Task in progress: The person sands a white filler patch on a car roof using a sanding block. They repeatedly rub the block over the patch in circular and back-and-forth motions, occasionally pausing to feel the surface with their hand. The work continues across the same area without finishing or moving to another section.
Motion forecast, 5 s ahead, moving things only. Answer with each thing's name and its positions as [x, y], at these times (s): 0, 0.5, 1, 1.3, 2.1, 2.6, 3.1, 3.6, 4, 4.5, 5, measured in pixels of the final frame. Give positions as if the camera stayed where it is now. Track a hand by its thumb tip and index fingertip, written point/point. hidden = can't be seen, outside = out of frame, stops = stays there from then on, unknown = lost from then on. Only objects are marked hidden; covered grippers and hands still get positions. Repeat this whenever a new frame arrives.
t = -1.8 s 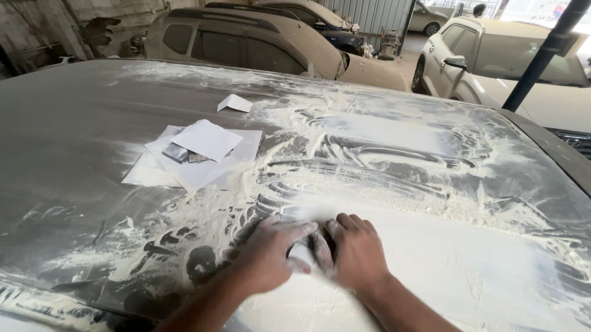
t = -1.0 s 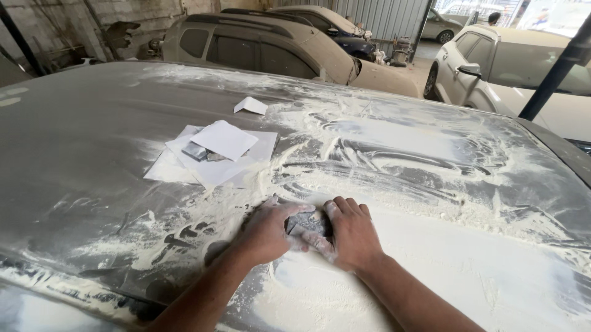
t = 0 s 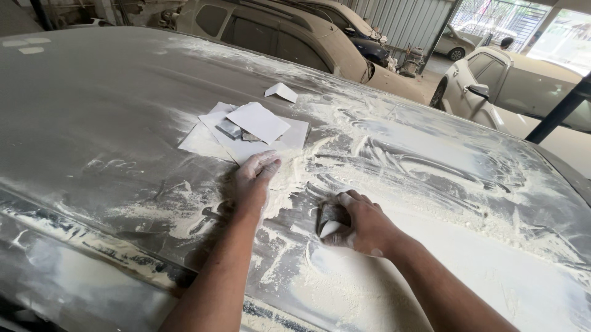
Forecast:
sanding block wrapped in sandpaper: [336, 221] [337, 223] [335, 218] [333, 221] [331, 221] [341, 228] [348, 229] [354, 237] [349, 228] [358, 235] [414, 298]
left hand: [279, 162]/[276, 152] [285, 162]/[283, 155] [293, 163]/[293, 157] [292, 164]/[292, 160] [296, 165]/[297, 162] [297, 164]/[299, 162] [304, 170]/[304, 167] [308, 174]/[308, 171] [312, 176]/[311, 173] [312, 180]/[309, 179] [338, 226]/[321, 190]
right hand: [323, 247]/[334, 207] [323, 241]/[337, 209] [321, 225]/[337, 216] [320, 229]/[336, 213] [334, 241]/[335, 205] [339, 245]/[342, 215] [341, 243]/[353, 217] [346, 238]/[346, 219] [349, 231]/[356, 227] [358, 233]/[362, 223] [409, 289]/[406, 284]

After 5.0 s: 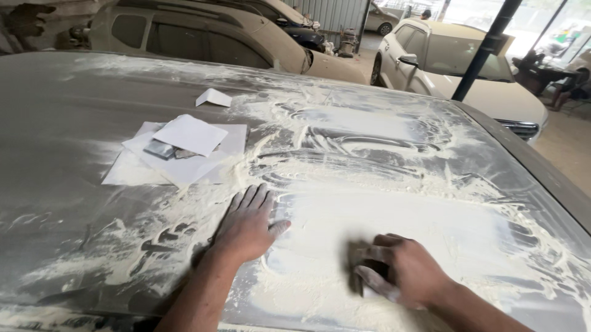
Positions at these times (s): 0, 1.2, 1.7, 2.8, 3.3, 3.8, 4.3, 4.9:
sanding block wrapped in sandpaper: [374, 270] [580, 282] [557, 276] [534, 243] [534, 245] [541, 246] [540, 249] [529, 253]
left hand: [291, 222]/[269, 191] [509, 283]/[501, 236] [328, 226]/[297, 192] outside/[476, 270] [377, 222]/[337, 189] [501, 256]/[454, 207] [370, 223]/[338, 190] [305, 202]/[267, 177]
right hand: [367, 264]/[366, 259] outside/[582, 248] outside/[558, 245] outside/[555, 218] outside/[550, 218] outside/[552, 217] outside/[580, 227] outside/[579, 235]

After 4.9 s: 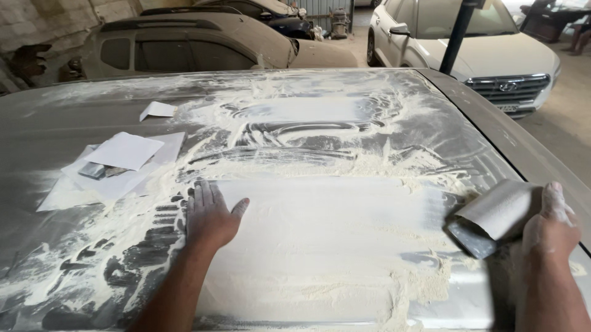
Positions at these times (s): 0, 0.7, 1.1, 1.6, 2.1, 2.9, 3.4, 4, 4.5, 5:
sanding block wrapped in sandpaper: [492, 218] [485, 216] [455, 220] [322, 218] [341, 253] [339, 295] [324, 302] [320, 317] [324, 300] [323, 316]
left hand: [250, 199]/[212, 180] outside/[435, 280] outside/[287, 286] [327, 226]/[302, 213] [308, 235]/[328, 237] [330, 302]/[322, 265] [315, 313]/[306, 266] outside/[314, 282] outside/[308, 271] outside/[309, 287]
right hand: [556, 184]/[542, 191] [505, 189]/[509, 187] [458, 190]/[475, 186] [332, 241]/[325, 206] [359, 265]/[358, 240] [344, 303]/[340, 270] outside/[324, 273] outside/[319, 279] outside/[340, 273] outside/[344, 289]

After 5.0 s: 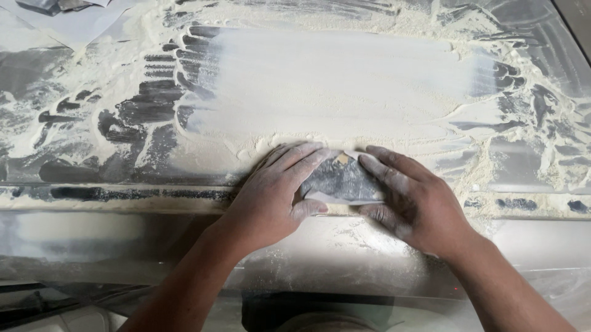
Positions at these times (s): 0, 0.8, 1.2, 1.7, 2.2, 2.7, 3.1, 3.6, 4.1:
sanding block wrapped in sandpaper: [342, 181] [342, 169] [341, 172] [341, 190] [341, 159] [341, 164] [345, 176] [354, 187] [355, 158]
left hand: [326, 212]/[329, 153] [324, 199]/[328, 148] [312, 196]/[325, 150] [325, 204]/[326, 155] [313, 192]/[324, 147] [315, 182]/[333, 137] [323, 197]/[331, 150] [338, 202]/[338, 152] [337, 191]/[340, 146]
right hand: [364, 217]/[366, 157] [355, 202]/[355, 148] [354, 204]/[358, 154] [348, 213]/[349, 153] [364, 193]/[360, 147] [355, 194]/[358, 145] [361, 205]/[362, 158] [362, 213]/[367, 154] [373, 196]/[376, 149]

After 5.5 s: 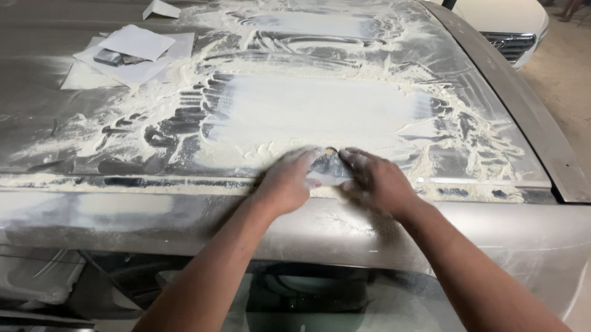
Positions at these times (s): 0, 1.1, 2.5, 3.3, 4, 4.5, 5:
sanding block wrapped in sandpaper: [329, 168] [343, 160] [347, 155] [349, 157] [347, 158] [348, 158] [344, 178]
left hand: [314, 183]/[317, 150] [327, 178]/[329, 150] [335, 177]/[336, 144] [335, 176]/[335, 144] [337, 179]/[338, 147] [334, 179]/[332, 146] [324, 181]/[334, 149]
right hand: [340, 190]/[347, 160] [358, 183]/[356, 149] [359, 183]/[359, 151] [359, 182]/[359, 145] [362, 183]/[364, 153] [361, 185]/[361, 150] [352, 186]/[352, 147]

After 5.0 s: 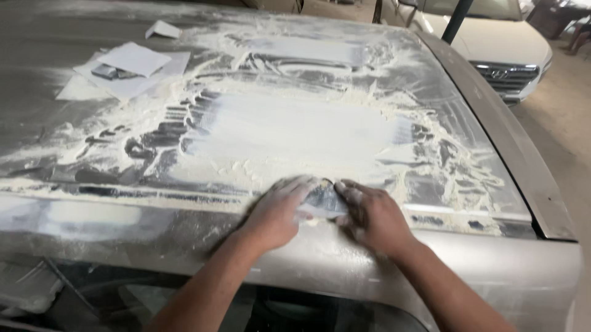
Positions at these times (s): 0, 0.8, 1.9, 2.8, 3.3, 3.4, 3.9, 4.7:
sanding block wrapped in sandpaper: [323, 200] [304, 185] [272, 181] [262, 185] [262, 194] [257, 177] [244, 180] [253, 188]
left hand: [304, 202]/[316, 171] [293, 197]/[299, 166] [261, 197]/[265, 165] [249, 197]/[257, 161] [248, 199]/[261, 163] [249, 195]/[256, 162] [233, 200]/[240, 167] [245, 199]/[252, 163]
right hand: [330, 209]/[332, 170] [319, 207]/[325, 175] [292, 200]/[296, 170] [279, 205]/[287, 176] [280, 207]/[280, 169] [279, 203]/[281, 168] [262, 207]/[269, 174] [270, 205]/[274, 175]

